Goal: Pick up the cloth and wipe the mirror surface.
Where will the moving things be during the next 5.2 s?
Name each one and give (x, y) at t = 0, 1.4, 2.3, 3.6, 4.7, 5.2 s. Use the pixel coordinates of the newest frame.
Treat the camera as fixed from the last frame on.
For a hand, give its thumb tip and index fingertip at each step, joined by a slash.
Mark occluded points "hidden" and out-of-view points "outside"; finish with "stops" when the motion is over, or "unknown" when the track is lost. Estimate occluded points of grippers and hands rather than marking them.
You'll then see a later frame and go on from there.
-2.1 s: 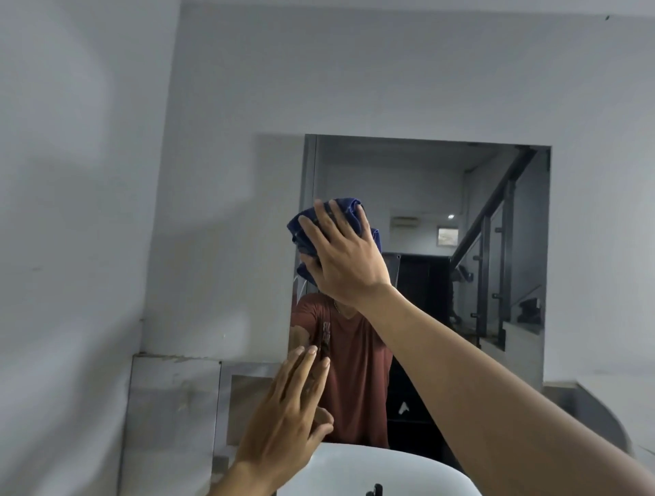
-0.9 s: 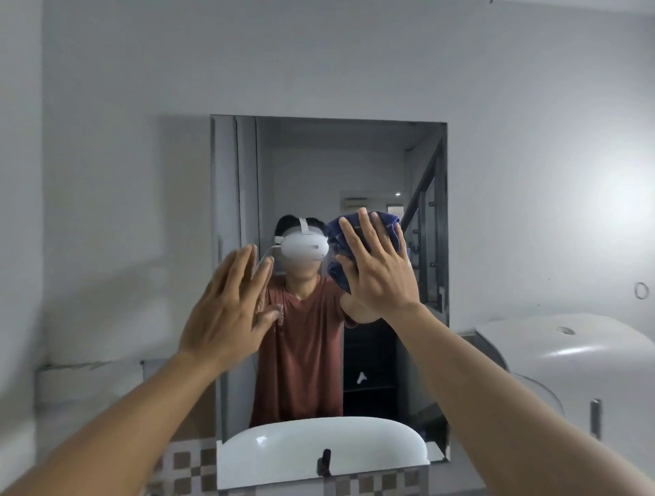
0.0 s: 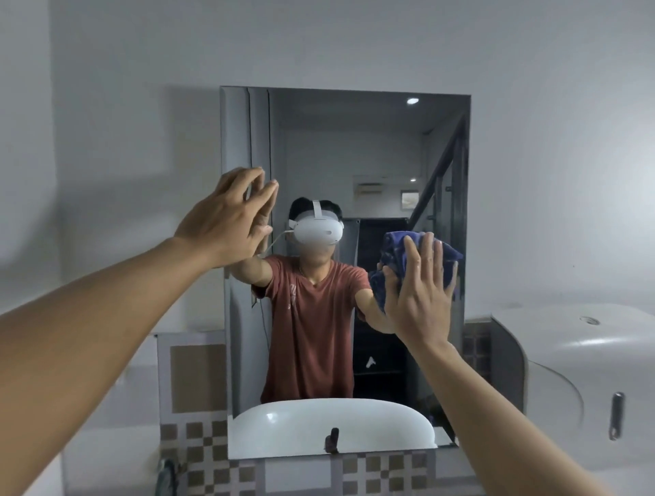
dark blue plaid cloth: (420, 261) (340, 296) (430, 340) (278, 394) (432, 398) (369, 396)
left hand: (268, 230)/(268, 182) (280, 301)/(274, 250) (273, 295)/(272, 249) (264, 278)/(266, 234) (279, 357)/(277, 300) (265, 339)/(267, 298)
right hand: (389, 268)/(411, 240) (323, 322)/(321, 286) (408, 348)/(424, 315) (262, 420)/(245, 389) (409, 408)/(426, 371) (349, 412)/(355, 375)

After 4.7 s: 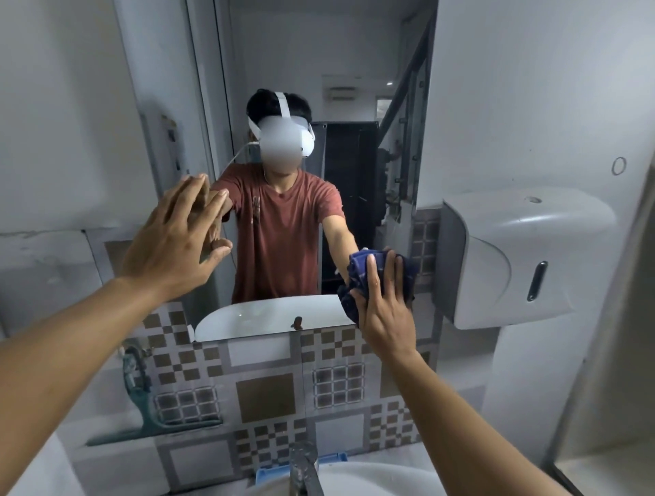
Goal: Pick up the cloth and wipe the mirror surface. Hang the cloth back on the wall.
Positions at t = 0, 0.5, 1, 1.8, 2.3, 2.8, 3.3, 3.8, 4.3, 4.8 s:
dark blue plaid cloth: (381, 278) (321, 280) (230, 293) (350, 293) (368, 316) (279, 331) (223, 338) (222, 381) (208, 367) (103, 343)
left hand: (227, 247)/(216, 187) (209, 230)/(205, 185) (188, 218)/(199, 184) (209, 232)/(197, 185) (208, 231)/(198, 184) (206, 229)/(197, 184) (208, 233)/(197, 187) (188, 271)/(194, 243) (196, 326)/(186, 330) (85, 285)/(68, 272)
right hand: (359, 288)/(376, 255) (302, 295)/(308, 263) (216, 320)/(196, 299) (335, 309)/(340, 273) (351, 313)/(385, 292) (267, 357)/(258, 319) (201, 362)/(182, 351) (220, 353)/(202, 343) (233, 334)/(206, 309) (148, 295)/(124, 268)

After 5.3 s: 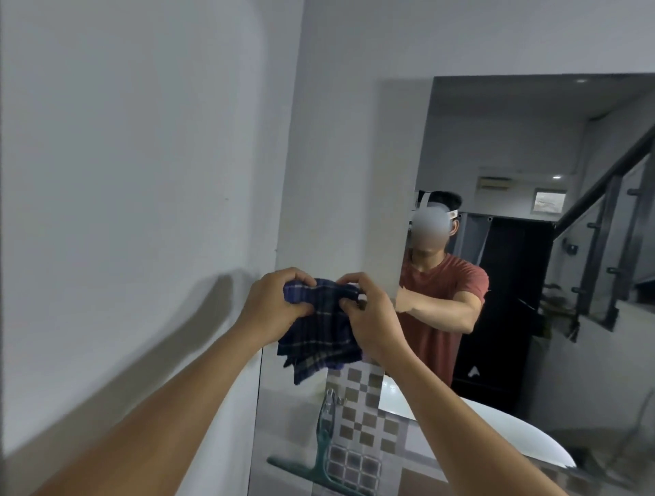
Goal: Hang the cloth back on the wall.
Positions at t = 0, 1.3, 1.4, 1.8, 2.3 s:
dark blue plaid cloth: (321, 326) (305, 316) stops
left hand: (313, 309)/(316, 289) (297, 280)/(309, 283) (297, 282)/(308, 284) (294, 285)/(307, 284) (292, 291)/(307, 285)
right hand: (346, 298)/(338, 285) (324, 294)/(321, 289) (320, 299)/(320, 292) (318, 306)/(317, 286) (321, 309)/(311, 297)

